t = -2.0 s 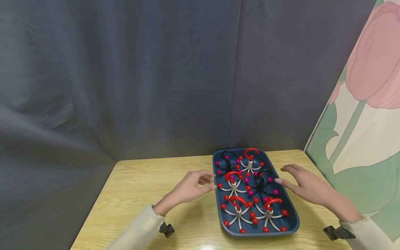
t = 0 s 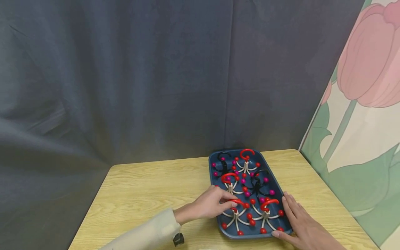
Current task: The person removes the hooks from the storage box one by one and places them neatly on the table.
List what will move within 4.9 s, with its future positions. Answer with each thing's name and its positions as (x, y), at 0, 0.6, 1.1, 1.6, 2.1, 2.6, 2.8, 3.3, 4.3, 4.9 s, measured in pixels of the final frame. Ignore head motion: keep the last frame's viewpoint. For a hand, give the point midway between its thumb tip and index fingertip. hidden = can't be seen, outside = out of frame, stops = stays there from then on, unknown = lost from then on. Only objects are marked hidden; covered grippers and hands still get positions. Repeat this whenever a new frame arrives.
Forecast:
white and red multi-prong hook: (236, 215) (236, 215) (237, 215) (236, 208) (226, 188) (207, 178) (199, 175) (191, 171) stops
left hand: (243, 204) (243, 205) (242, 204) (240, 193) (226, 174) (205, 164) (200, 160) (192, 158) stops

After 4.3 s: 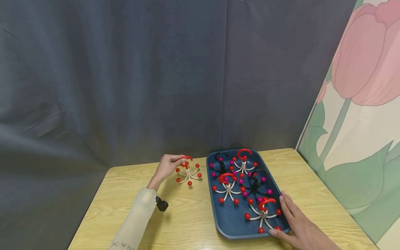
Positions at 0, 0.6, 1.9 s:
left hand: (191, 159) (191, 159) (206, 159)

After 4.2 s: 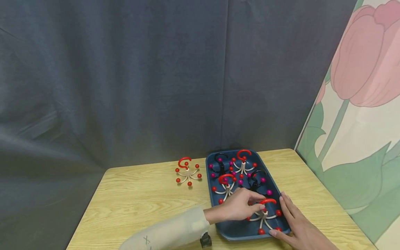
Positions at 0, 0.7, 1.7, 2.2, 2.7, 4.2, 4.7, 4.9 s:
white and red multi-prong hook: (263, 215) (263, 217) (257, 203) (236, 185) (205, 174) (166, 173) stops
left hand: (271, 204) (272, 205) (261, 189) (239, 170) (206, 160) (165, 159) (167, 161) (167, 161)

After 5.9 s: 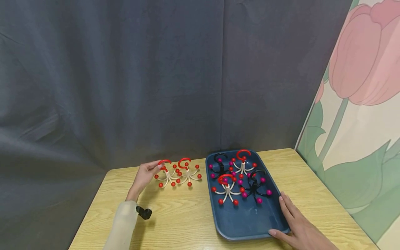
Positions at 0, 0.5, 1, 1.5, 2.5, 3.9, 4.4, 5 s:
white and red multi-prong hook: (227, 190) (227, 190) (227, 190) (227, 190) (228, 190) (227, 189) (226, 183) (215, 180)
left hand: (167, 164) (171, 157) (196, 160) (221, 168) (230, 181) (231, 179) (229, 172) (218, 166)

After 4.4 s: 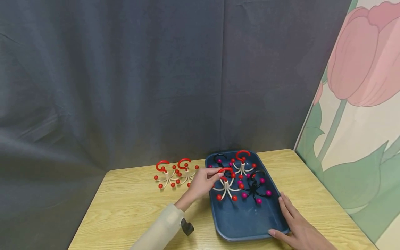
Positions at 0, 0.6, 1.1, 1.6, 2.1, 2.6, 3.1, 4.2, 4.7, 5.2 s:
white and red multi-prong hook: (226, 184) (215, 181) (200, 183) (190, 186) (189, 190) stops
left hand: (229, 172) (218, 167) (200, 170) (190, 174) (190, 178) (192, 179) (193, 179) (192, 177) (215, 161) (245, 165)

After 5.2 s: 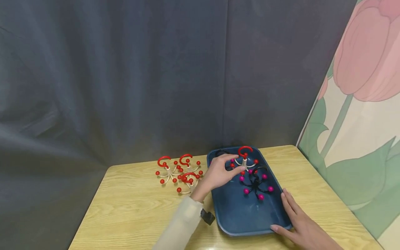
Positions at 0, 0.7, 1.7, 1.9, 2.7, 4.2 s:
black and magenta multi-prong hook: (256, 181) (256, 181) (255, 182) (256, 182) (254, 176) (163, 180)
left hand: (247, 162) (258, 167) (262, 172) (262, 172) (259, 163) (161, 168)

